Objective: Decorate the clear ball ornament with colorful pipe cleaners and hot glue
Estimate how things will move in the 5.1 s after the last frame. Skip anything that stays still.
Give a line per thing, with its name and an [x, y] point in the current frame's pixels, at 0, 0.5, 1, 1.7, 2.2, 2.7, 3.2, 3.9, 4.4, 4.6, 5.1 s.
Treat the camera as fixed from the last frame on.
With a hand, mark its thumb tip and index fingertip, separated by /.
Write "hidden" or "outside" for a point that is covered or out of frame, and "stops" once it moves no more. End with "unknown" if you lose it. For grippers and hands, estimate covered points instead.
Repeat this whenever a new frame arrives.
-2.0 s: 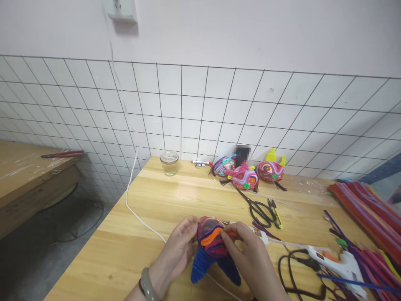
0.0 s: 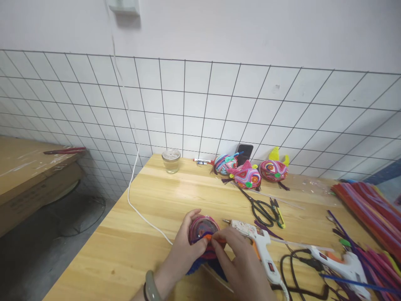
clear ball ornament with pipe cleaners and blue fins: [204, 238] [203, 234] [205, 233] [207, 234] [210, 239] [215, 241] [232, 241] [231, 242] [229, 243] [229, 243] [224, 247]
orange pipe cleaner: [207, 237] [208, 233] [208, 233] [208, 233] [208, 231] [210, 229] [231, 227] [227, 228] [225, 229] [225, 230] [221, 236]
left hand: [207, 237]/[201, 213] [205, 230]/[195, 208] [204, 229]/[195, 210] [206, 229]/[197, 208] [205, 229]/[199, 211] [195, 218]/[205, 211] [200, 216]/[195, 224] [193, 213]/[192, 223] [194, 214]/[191, 218] [191, 212]/[188, 215] [198, 221]/[194, 206]
right hand: [215, 240]/[210, 244] [218, 244]/[211, 239] [223, 240]/[221, 244] [221, 236]/[222, 236] [221, 235]/[217, 222] [226, 231]/[221, 221] [246, 230]/[237, 224] [246, 231]/[236, 222] [245, 234]/[234, 225] [246, 232]/[234, 224] [239, 237]/[230, 227]

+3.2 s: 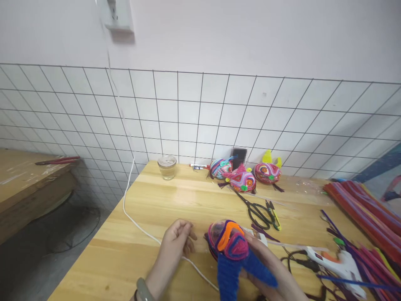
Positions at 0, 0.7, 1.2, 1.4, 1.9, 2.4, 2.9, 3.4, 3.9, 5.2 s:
clear ball ornament with pipe cleaners and blue fins: [228, 246] [227, 247] [225, 248] [226, 249] [221, 253] [211, 263] [212, 264] [219, 260] [223, 251] [216, 255]
orange pipe cleaner: [227, 232] [223, 233] [222, 235] [222, 235] [217, 242] [209, 256] [207, 253] [215, 249] [219, 239] [212, 244]
left hand: [195, 222]/[192, 231] [189, 219]/[189, 230] [189, 220]/[187, 225] [187, 218]/[185, 222] [193, 227]/[190, 212] [210, 251]/[212, 232] [196, 235]/[211, 232] [188, 218]/[185, 235] [204, 240]/[200, 231] [190, 221]/[186, 217]
right hand: [241, 234]/[233, 228] [241, 235]/[232, 227] [240, 238]/[230, 230] [241, 237]/[230, 229] [234, 242]/[226, 232] [222, 257]/[217, 240] [224, 254]/[219, 239] [232, 246]/[223, 237] [236, 240]/[227, 232] [229, 243]/[222, 232]

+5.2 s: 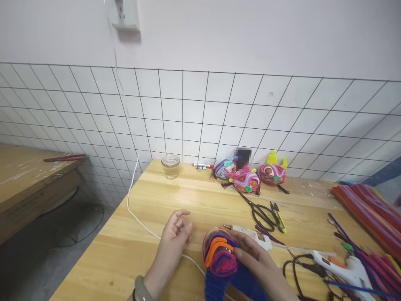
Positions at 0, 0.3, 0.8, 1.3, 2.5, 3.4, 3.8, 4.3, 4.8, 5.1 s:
clear ball ornament with pipe cleaners and blue fins: [221, 255] [222, 257] [219, 258] [218, 257] [220, 255] [223, 257] [217, 258] [213, 251] [210, 245] [208, 240]
orange pipe cleaner: [216, 244] [217, 248] [216, 250] [217, 251] [220, 252] [221, 252] [218, 259] [216, 254] [214, 255] [213, 256]
left hand: [194, 220]/[190, 216] [207, 241]/[201, 224] [216, 253]/[220, 230] [215, 251]/[220, 230] [218, 253]/[220, 230] [204, 227]/[201, 237] [219, 264]/[220, 231] [215, 259]/[209, 221] [213, 258]/[204, 216] [212, 257]/[199, 212]
right hand: [234, 244]/[226, 232] [236, 250]/[227, 235] [233, 255]/[226, 237] [233, 256]/[225, 235] [229, 251]/[223, 231] [235, 245]/[228, 234] [226, 255]/[222, 238] [231, 255]/[227, 236] [229, 263]/[225, 263] [225, 269]/[222, 271]

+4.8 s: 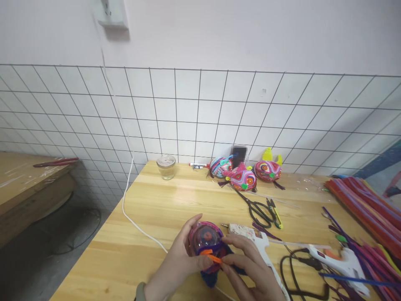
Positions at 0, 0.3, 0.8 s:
clear ball ornament with pipe cleaners and blue fins: [206, 246] [204, 241] [199, 235]
orange pipe cleaner: [211, 256] [210, 257] [200, 248]
left hand: [209, 260]/[201, 217] [208, 259]/[195, 213] [197, 257]/[186, 207]
right hand: [226, 264]/[221, 264] [222, 270]/[219, 272] [257, 253]/[251, 242]

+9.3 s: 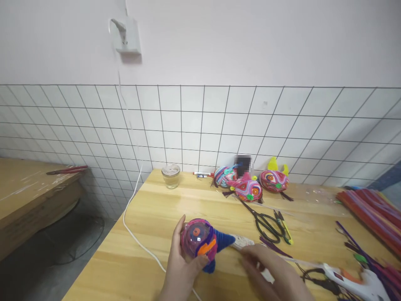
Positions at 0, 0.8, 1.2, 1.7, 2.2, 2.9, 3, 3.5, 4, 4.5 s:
clear ball ornament with pipe cleaners and blue fins: [200, 241] [204, 245] [206, 246] [210, 250] [212, 253] [214, 256] [214, 256] [214, 260] [212, 262] [214, 264]
orange pipe cleaner: [206, 247] [213, 257] [212, 256] [212, 257] [211, 256] [212, 256] [212, 256] [211, 257] [206, 254] [209, 256]
left hand: [203, 252]/[184, 219] [210, 260]/[187, 221] [209, 260]/[190, 221] [208, 259]/[194, 221] [206, 257]/[196, 221] [205, 258]/[199, 221] [204, 257]/[199, 221] [200, 258]/[201, 223] [193, 240]/[198, 224] [202, 241]/[201, 226]
right hand: [240, 261]/[235, 255] [229, 258]/[222, 257] [225, 251]/[223, 257] [225, 251]/[226, 262] [226, 253]/[226, 260] [223, 251]/[226, 259] [224, 253]/[227, 260] [225, 255]/[231, 258] [225, 255]/[217, 239] [226, 256]/[216, 244]

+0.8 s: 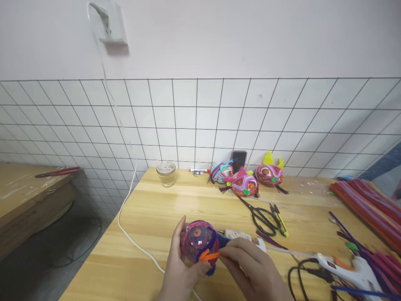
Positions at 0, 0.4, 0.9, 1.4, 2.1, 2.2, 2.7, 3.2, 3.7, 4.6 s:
clear ball ornament with pipe cleaners and blue fins: [200, 243] [202, 244] [205, 249] [208, 252] [209, 254] [209, 255] [210, 258] [208, 260] [210, 262] [213, 264]
left hand: [205, 260]/[183, 220] [204, 260]/[185, 220] [203, 259]/[189, 220] [201, 256]/[192, 219] [200, 257]/[194, 219] [199, 256]/[195, 219] [195, 258]/[197, 221] [188, 239]/[194, 222] [197, 239]/[197, 224] [194, 238]/[200, 226]
right hand: [224, 256]/[218, 256] [221, 249]/[219, 255] [221, 249]/[222, 260] [222, 251]/[221, 258] [218, 249]/[222, 256] [219, 251]/[223, 257] [220, 253]/[227, 255] [221, 253]/[213, 237] [221, 254]/[212, 241] [224, 252]/[215, 246]

